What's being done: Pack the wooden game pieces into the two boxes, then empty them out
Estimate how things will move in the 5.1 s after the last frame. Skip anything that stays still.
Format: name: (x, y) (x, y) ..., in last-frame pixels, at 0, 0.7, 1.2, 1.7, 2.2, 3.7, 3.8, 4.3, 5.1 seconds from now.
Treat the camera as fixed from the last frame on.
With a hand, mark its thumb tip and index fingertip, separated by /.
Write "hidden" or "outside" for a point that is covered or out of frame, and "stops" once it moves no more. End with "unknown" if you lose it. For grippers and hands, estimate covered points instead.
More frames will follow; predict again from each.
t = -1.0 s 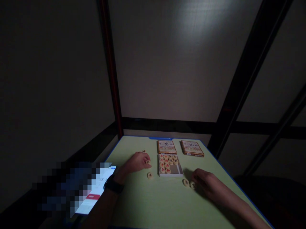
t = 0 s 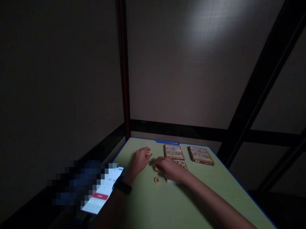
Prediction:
round wooden game piece: (156, 169) (160, 162) (177, 168) (176, 166) hidden hidden hidden hidden hidden
round wooden game piece: (148, 153) (150, 153) (151, 155) (151, 156) (152, 156) (159, 168) (159, 168) (172, 160) hidden
left hand: (149, 155)/(151, 152) (149, 155)/(152, 153) (151, 156)/(154, 155) (151, 157)/(154, 156) (152, 158)/(154, 157) (154, 175)/(153, 167) (154, 175)/(153, 167) (162, 169)/(158, 165) (144, 166)/(145, 161)
right hand: (161, 170)/(154, 171) (166, 166)/(160, 163) (182, 173)/(179, 172) (181, 175)/(176, 173) (184, 172)/(181, 169) (160, 170)/(158, 169) (160, 170)/(158, 168) (175, 161)/(171, 164) (161, 169)/(157, 170)

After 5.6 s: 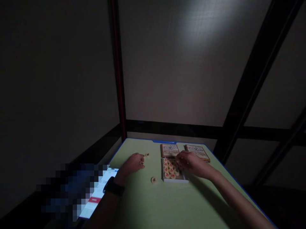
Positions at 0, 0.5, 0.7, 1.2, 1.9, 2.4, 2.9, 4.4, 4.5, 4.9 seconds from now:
right hand: (180, 162)/(175, 162) (197, 173)/(193, 175) (194, 173)/(192, 177) (196, 174)/(188, 168) (183, 167)/(182, 164) (182, 172)/(182, 169) (182, 170)/(182, 169) (187, 178)/(183, 180) unknown

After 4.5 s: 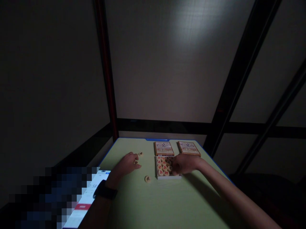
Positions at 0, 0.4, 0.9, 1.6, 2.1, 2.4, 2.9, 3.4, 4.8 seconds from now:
round wooden game piece: (141, 154) (141, 154) (141, 154) (138, 150) (137, 145) (150, 145) hidden hidden hidden
round wooden game piece: hidden hidden hidden hidden (131, 147) (147, 147) (150, 151) (172, 151) hidden
left hand: (139, 166)/(138, 163) (138, 168)/(138, 162) (135, 166)/(137, 163) (126, 161)/(129, 159) (132, 148)/(135, 147) (147, 146)/(148, 147) (150, 147)/(152, 151) (150, 147)/(152, 153) (146, 184)/(147, 177)

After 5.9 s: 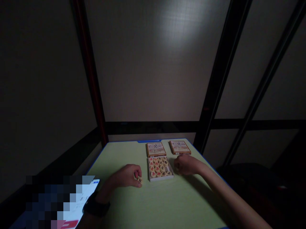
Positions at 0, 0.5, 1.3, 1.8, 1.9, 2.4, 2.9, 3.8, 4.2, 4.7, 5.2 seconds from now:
white box tray of pieces: (160, 168) (160, 168) (160, 168) (160, 168) (160, 168) (160, 168) (159, 169) (159, 175) stops
round wooden game piece: (139, 179) (139, 179) (140, 172) (138, 171) (138, 174) hidden hidden hidden hidden hidden hidden
left hand: (139, 188)/(139, 179) (138, 187)/(140, 180) (140, 177)/(143, 174) (139, 176)/(140, 174) (139, 178)/(140, 175) (144, 178)/(144, 170) (152, 184)/(156, 170) (133, 173)/(135, 172) (162, 176)/(166, 175) (160, 175)/(164, 175) (158, 168)/(159, 171)
right hand: (181, 170)/(176, 169) (179, 166)/(178, 170) (180, 168)/(177, 172) (179, 166)/(176, 169) (178, 166)/(176, 169) (176, 170)/(173, 173) (173, 173)/(170, 174) (173, 177)/(170, 182) (177, 173)/(173, 173) (176, 174)/(174, 175) (169, 173)/(166, 173)

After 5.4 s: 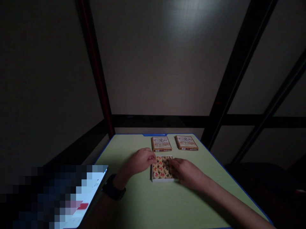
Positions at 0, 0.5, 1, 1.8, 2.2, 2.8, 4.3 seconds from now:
round wooden game piece: (134, 160) (134, 160) (134, 162) (132, 158) (169, 170) hidden hidden
left hand: (156, 159)/(155, 162) (137, 159)/(139, 155) (132, 166)/(138, 162) (133, 160)/(132, 161) (151, 158)/(151, 157) (170, 177)/(169, 176) unknown
right hand: (172, 169)/(170, 170) (172, 173)/(170, 169) (175, 171)/(170, 169) (144, 161)/(139, 160) (174, 174)/(170, 173) (174, 178)/(173, 175) (175, 142)/(174, 138)

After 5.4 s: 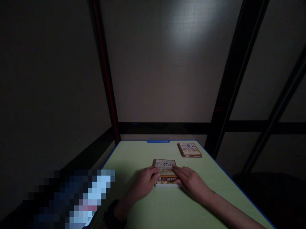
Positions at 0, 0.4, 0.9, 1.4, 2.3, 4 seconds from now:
printed box lid: (165, 170) (167, 174) (169, 173) (170, 164) (188, 147) (165, 162)
closed printed game box: (190, 149) (190, 149) (190, 149) (190, 149) (190, 149) (168, 173)
left hand: (159, 173)/(162, 171) (160, 178)/(161, 169) (169, 184)/(162, 161) unknown
right hand: (174, 181)/(170, 170) (177, 176)/(172, 172) (173, 165)/(175, 160) (178, 164)/(178, 157) (197, 144)/(195, 147) (172, 177)/(172, 155)

